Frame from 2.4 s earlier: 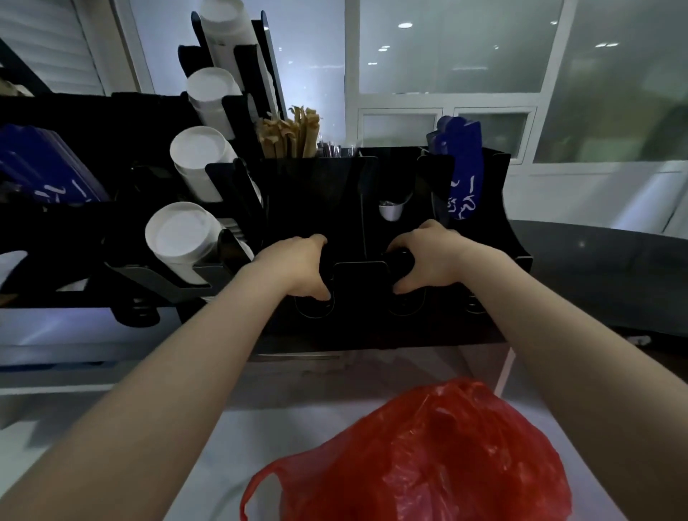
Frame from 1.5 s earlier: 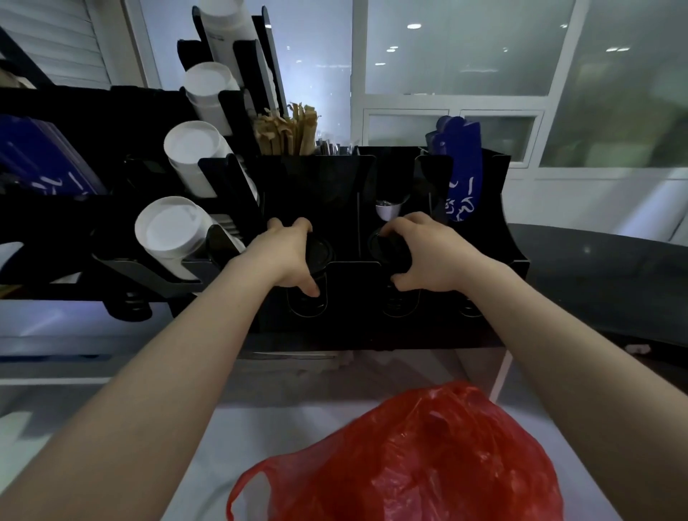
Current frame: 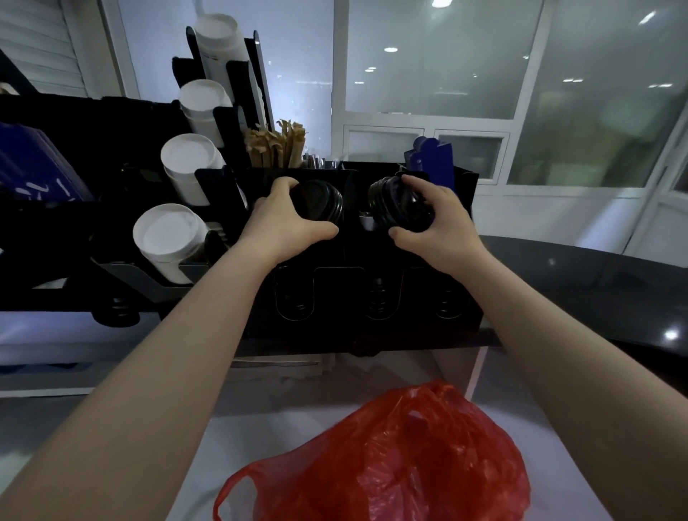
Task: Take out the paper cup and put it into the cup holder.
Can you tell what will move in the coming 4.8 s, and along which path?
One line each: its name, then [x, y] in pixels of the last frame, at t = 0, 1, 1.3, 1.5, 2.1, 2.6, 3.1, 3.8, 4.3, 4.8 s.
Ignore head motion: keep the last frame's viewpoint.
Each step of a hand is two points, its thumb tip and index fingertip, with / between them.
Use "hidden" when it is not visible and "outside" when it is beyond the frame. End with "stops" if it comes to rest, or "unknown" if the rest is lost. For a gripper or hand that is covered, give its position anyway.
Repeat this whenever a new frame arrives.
stack of black cup lids: [317, 204] outside [29, 238] [79, 248] [126, 273] [115, 297] stops
stack of black cup lids: [400, 204] [267, 217] [211, 225] [214, 247] [246, 257] [253, 265] [318, 261] [380, 245] [435, 223] [434, 227]
left hand: [336, 225]/[298, 177] [78, 276]/[15, 183] [69, 264]/[31, 205] [110, 273]/[88, 213] [147, 287]/[148, 234] [124, 308]/[143, 263] [123, 313]/[142, 264] [185, 340]/[212, 333] [299, 295]/[317, 263] [284, 295]/[297, 236]
right hand: [392, 231]/[405, 176] [263, 258]/[274, 176] [196, 267]/[222, 185] [195, 286]/[227, 206] [225, 301]/[266, 211] [238, 303]/[269, 225] [304, 292]/[325, 225] [365, 268]/[389, 221] [419, 248]/[440, 199] [419, 249]/[441, 202]

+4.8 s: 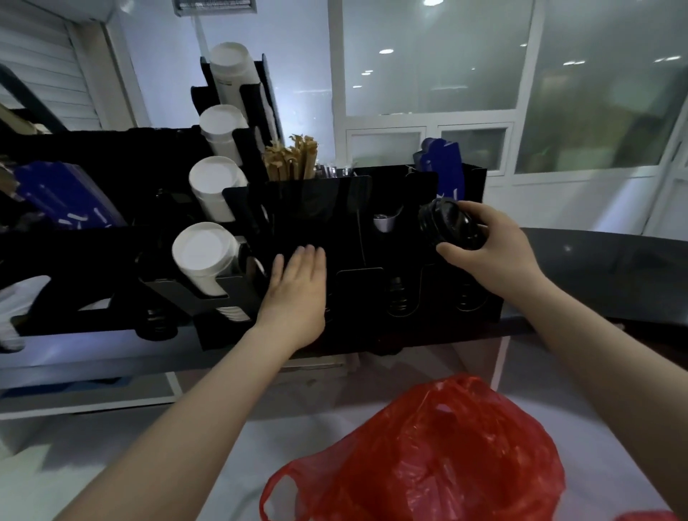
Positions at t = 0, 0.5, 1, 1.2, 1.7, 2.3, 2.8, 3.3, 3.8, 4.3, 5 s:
stack of black cup lids: [449, 224] [498, 221] [487, 223] [470, 227] [464, 264] hidden hidden hidden hidden hidden hidden
left hand: [310, 300]/[319, 243] [387, 296]/[398, 272] [390, 303]/[408, 261] [387, 305]/[409, 245] [390, 306]/[411, 274] [398, 308]/[413, 264] [342, 365]/[352, 310] [82, 423]/[86, 355] outside outside outside
right hand: [437, 247]/[455, 201] [487, 243]/[504, 195] [478, 244]/[491, 196] [462, 252]/[472, 196] [457, 285]/[447, 252] [461, 301]/[451, 270] [395, 337]/[388, 313] [134, 391]/[124, 358] outside outside/[15, 278] outside/[5, 270]

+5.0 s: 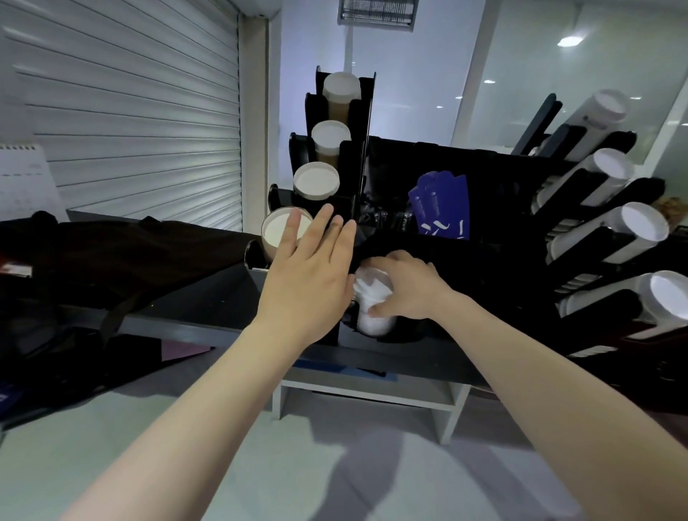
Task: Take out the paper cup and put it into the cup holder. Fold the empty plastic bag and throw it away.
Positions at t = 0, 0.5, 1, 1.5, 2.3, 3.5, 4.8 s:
stack of white cup lids: [373, 288] [428, 242] [443, 282] [438, 300] stops
left hand: [341, 269]/[338, 222] [359, 282]/[373, 226] [363, 347]/[378, 302] [381, 340]/[389, 293] [392, 342]/[397, 283] outside outside
right hand: [367, 312]/[361, 260] [415, 266]/[430, 210] [436, 303]/[438, 258] [434, 315]/[430, 288] [437, 325]/[440, 286] outside outside

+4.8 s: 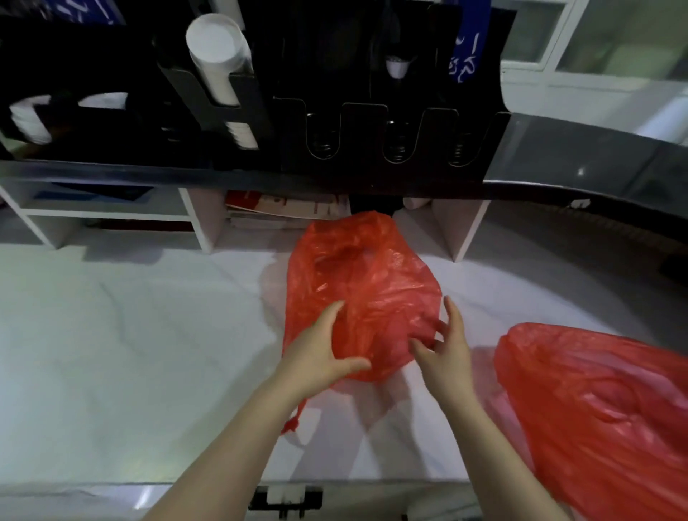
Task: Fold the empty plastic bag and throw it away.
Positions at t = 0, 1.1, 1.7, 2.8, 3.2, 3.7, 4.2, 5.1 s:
red plastic bag: [360, 295] [380, 316] [343, 314] [288, 292] [282, 298] [314, 308] [301, 336] [318, 363]
left hand: [370, 364]/[343, 297] [213, 355]/[235, 334] [186, 339]/[182, 347] [122, 326]/[126, 334] [137, 396]/[132, 387] [117, 392]/[120, 375] [126, 364]/[143, 332] [280, 278]/[290, 303]
right hand: [409, 342]/[442, 296] [451, 350]/[441, 352] [430, 344]/[419, 337] [442, 281]/[433, 283] [410, 287]/[405, 305] [443, 334]/[435, 333] [347, 358]/[346, 330] [379, 268]/[389, 267]

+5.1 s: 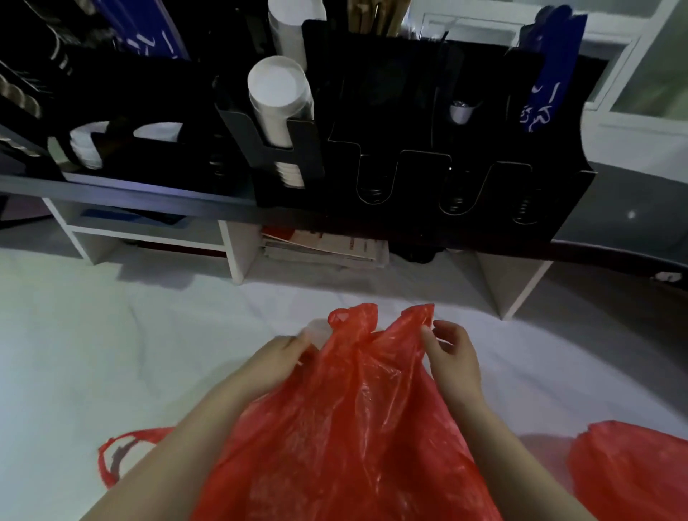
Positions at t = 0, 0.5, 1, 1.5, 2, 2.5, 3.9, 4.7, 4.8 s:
red plastic bag: [344, 430] [359, 403] [363, 388] [352, 382] [332, 390] [332, 432] [332, 411] [321, 429] [320, 430]
left hand: [313, 328]/[320, 357] [345, 318]/[349, 308] [236, 298]/[244, 298] [205, 284]/[209, 288] [167, 284]/[169, 279] [155, 305]/[158, 301] [173, 294]/[182, 289] [298, 339]/[298, 307] [295, 337]/[293, 303]
right hand: [422, 327]/[433, 325] [414, 313]/[416, 314] [500, 317]/[488, 313] [483, 298]/[473, 314] [459, 336]/[451, 339] [471, 345]/[466, 364] [478, 332]/[470, 341] [384, 367]/[393, 337] [386, 366]/[396, 333]

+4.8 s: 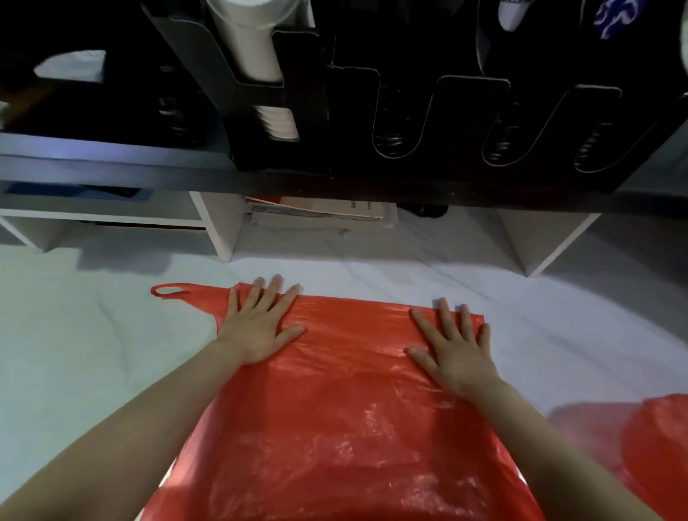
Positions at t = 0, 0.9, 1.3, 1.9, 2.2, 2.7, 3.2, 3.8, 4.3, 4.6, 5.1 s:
red plastic bag: [344, 424] [354, 430] [377, 431] [370, 401] [375, 377] [395, 397] [368, 409] [365, 457] [362, 451] [348, 501] outside
left hand: [303, 325]/[295, 283] [412, 366]/[425, 330] [481, 348]/[510, 357] [469, 325]/[489, 302] [460, 390]/[470, 359] [302, 457]/[285, 379] [139, 497]/[152, 481] outside/[252, 482] outside/[230, 507] outside outside
right hand: [410, 348]/[416, 308] [518, 450]/[535, 467] [537, 520]/[549, 515] outside [593, 513]/[584, 508] [521, 506]/[546, 455] [566, 509]/[551, 470] outside/[475, 516] outside outside outside

